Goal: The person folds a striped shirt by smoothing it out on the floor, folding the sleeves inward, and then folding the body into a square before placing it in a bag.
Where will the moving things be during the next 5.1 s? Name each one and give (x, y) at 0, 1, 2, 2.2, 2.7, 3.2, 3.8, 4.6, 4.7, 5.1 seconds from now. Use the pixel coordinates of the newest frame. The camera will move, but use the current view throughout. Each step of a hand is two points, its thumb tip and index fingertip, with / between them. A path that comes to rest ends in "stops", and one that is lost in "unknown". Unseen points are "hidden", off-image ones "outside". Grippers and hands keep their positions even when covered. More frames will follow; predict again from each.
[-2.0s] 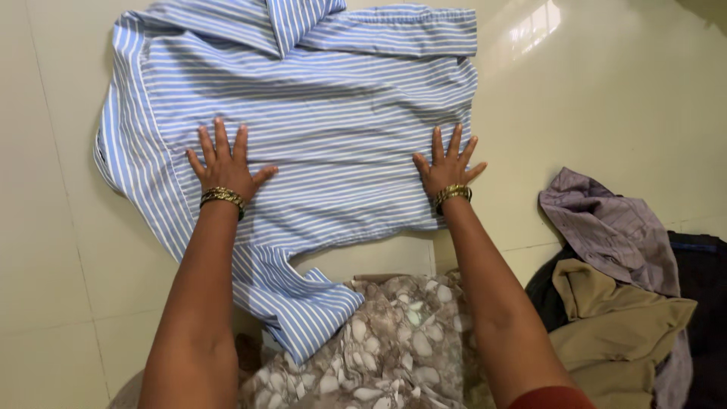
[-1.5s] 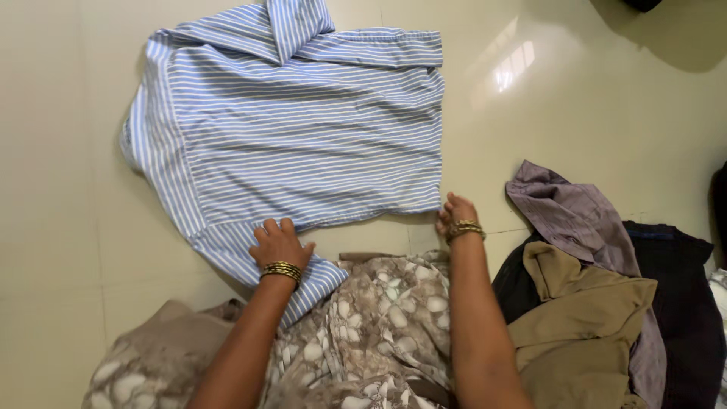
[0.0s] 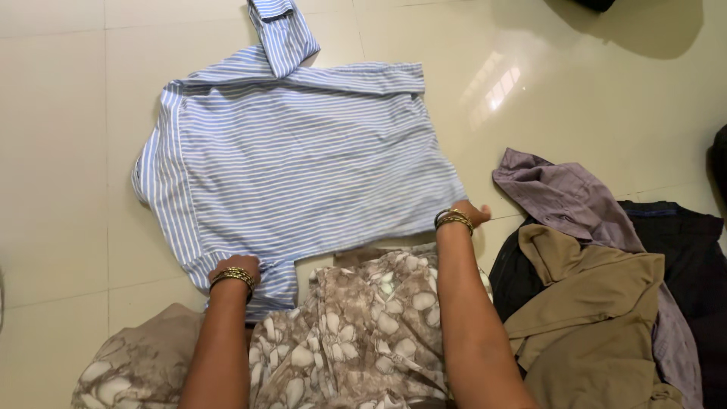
blue and white striped shirt: (295, 168) (287, 162) (282, 148) (284, 140) (293, 131) (291, 124) (288, 132) (289, 147) (288, 146) (284, 156)
left hand: (253, 273)/(255, 264) (337, 216)/(332, 187) (333, 216)/(327, 188) (332, 216)/(325, 188) (337, 197)/(327, 175) (398, 98)/(408, 72) (367, 90)/(364, 81) (314, 167)/(299, 146) (311, 168)/(296, 147) (302, 188)/(289, 166)
right hand: (464, 204)/(486, 204) (412, 80)/(420, 87) (406, 143)/(418, 145) (402, 140)/(403, 134) (400, 138)/(391, 123) (394, 140)/(391, 133) (410, 145)/(424, 128) (417, 127)/(426, 130) (436, 119)/(441, 121) (408, 150)/(412, 142)

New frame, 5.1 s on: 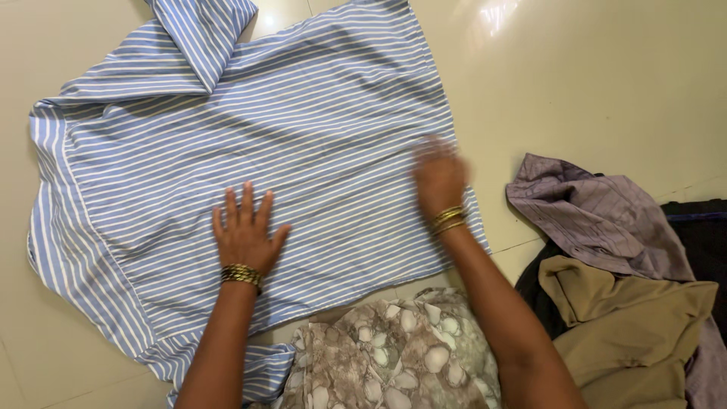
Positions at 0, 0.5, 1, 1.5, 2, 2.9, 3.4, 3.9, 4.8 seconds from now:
blue and white striped shirt: (259, 180) (259, 192) (247, 196) (251, 190) (250, 229) stops
left hand: (288, 221)/(268, 190) (285, 229)/(263, 201) (281, 233)/(261, 204) (281, 230)/(261, 202) (293, 240)/(267, 209) (259, 288)/(229, 263) (208, 279)/(175, 260) (177, 276)/(132, 269) (249, 253)/(213, 231)
right hand: (423, 163)/(428, 150) (475, 190)/(478, 187) (470, 194)/(477, 197) (458, 156)/(462, 147) (411, 222)/(408, 192) (255, 295)/(248, 269) (272, 258)/(269, 230) (234, 257)/(237, 223) (417, 202)/(435, 175)

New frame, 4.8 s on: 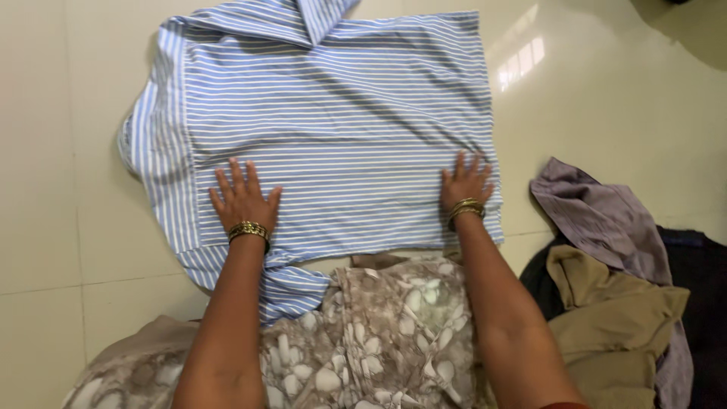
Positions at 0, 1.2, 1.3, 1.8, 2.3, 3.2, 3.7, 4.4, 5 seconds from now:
blue and white striped shirt: (324, 142) (319, 172) (323, 178) (325, 157) (304, 142) (302, 134) (310, 147) (309, 148) (306, 142)
left hand: (281, 187)/(250, 161) (253, 264)/(244, 263) (257, 282)/(253, 273) (219, 233)/(219, 229) (199, 168)/(176, 136) (153, 195)/(146, 191) (150, 226)/(143, 222) (184, 201)/(158, 188) (204, 174)/(179, 168)
right hand: (437, 172)/(454, 151) (488, 232)/(495, 227) (498, 225)/(508, 222) (513, 179)/(517, 172) (484, 158)/(503, 145) (461, 185)/(471, 181) (484, 195)/(493, 182) (472, 174)/(481, 158) (447, 169)/(452, 164)

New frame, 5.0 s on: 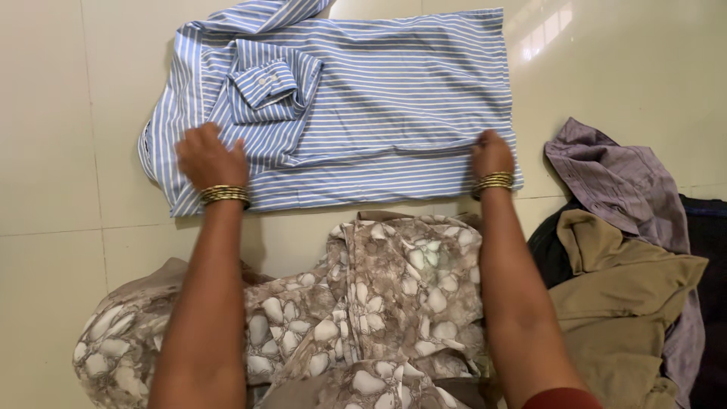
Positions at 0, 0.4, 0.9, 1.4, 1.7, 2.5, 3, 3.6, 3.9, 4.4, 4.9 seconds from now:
blue and white striped shirt: (336, 116) (341, 116) (337, 115) (337, 115) (337, 115) (337, 115) (337, 115) (337, 115) (337, 115) (330, 122) (318, 130)
left hand: (246, 144)/(226, 136) (355, 187)/(340, 187) (366, 189)/(354, 161) (389, 172)/(377, 142) (408, 180)/(400, 150) (411, 183)/(398, 151) (326, 190)/(301, 160) (236, 187)/(192, 196) (278, 142)/(243, 117) (239, 87)/(235, 81) (232, 140)/(227, 138)
right hand: (471, 148)/(476, 143) (421, 185)/(433, 184) (381, 188)/(383, 158) (445, 158)/(454, 132) (416, 174)/(416, 144) (420, 172)/(422, 144) (450, 167)/(460, 137) (420, 194)/(426, 162) (409, 208)/(416, 161) (408, 210)/(416, 160) (388, 191)/(405, 167)

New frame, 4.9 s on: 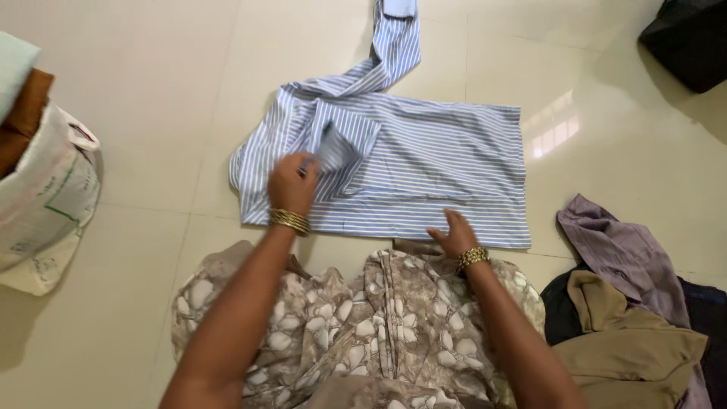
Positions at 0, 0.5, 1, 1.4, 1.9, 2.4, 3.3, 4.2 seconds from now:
left hand: (317, 160)/(313, 159) (389, 250)/(381, 250) (291, 185)/(324, 192) (310, 171)/(318, 184) (314, 173)/(311, 183) (297, 178)/(302, 186) (280, 210)/(273, 208) (376, 190)/(362, 167)
right hand: (426, 228)/(442, 213) (423, 214)/(419, 209) (487, 176)/(462, 156) (498, 220)/(505, 218) (494, 207)/(495, 206) (502, 215)/(507, 214) (504, 228)/(502, 223) (440, 191)/(443, 184)

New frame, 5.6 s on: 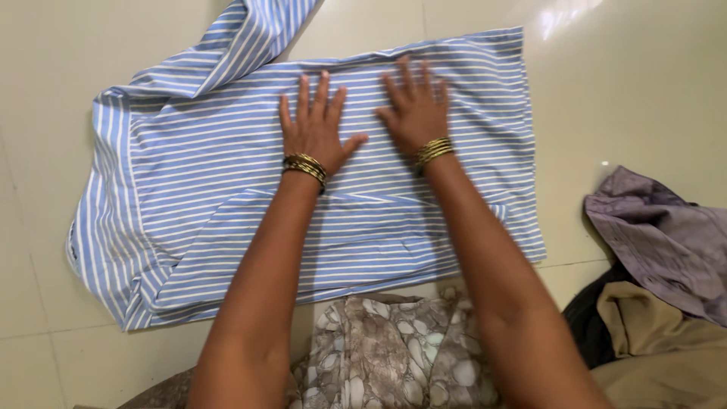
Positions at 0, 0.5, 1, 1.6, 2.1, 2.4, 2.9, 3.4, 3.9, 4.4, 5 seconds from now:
blue and white striped shirt: (316, 182) (318, 186) (325, 193) (312, 225) (315, 223) (309, 229) (316, 230) (320, 233) (327, 218) (315, 225) (307, 226)
left hand: (361, 136)/(342, 87) (224, 83)/(178, 51) unknown
right hand: (379, 108)/(387, 72) (504, 69)/(509, 48) (515, 79)/(498, 58) (512, 156)/(507, 146) (489, 175)/(491, 163) (479, 172)/(485, 154) (423, 187)/(446, 155) (427, 187)/(449, 156) (428, 191)/(452, 159) (423, 193)/(446, 159) (410, 173)/(412, 164)

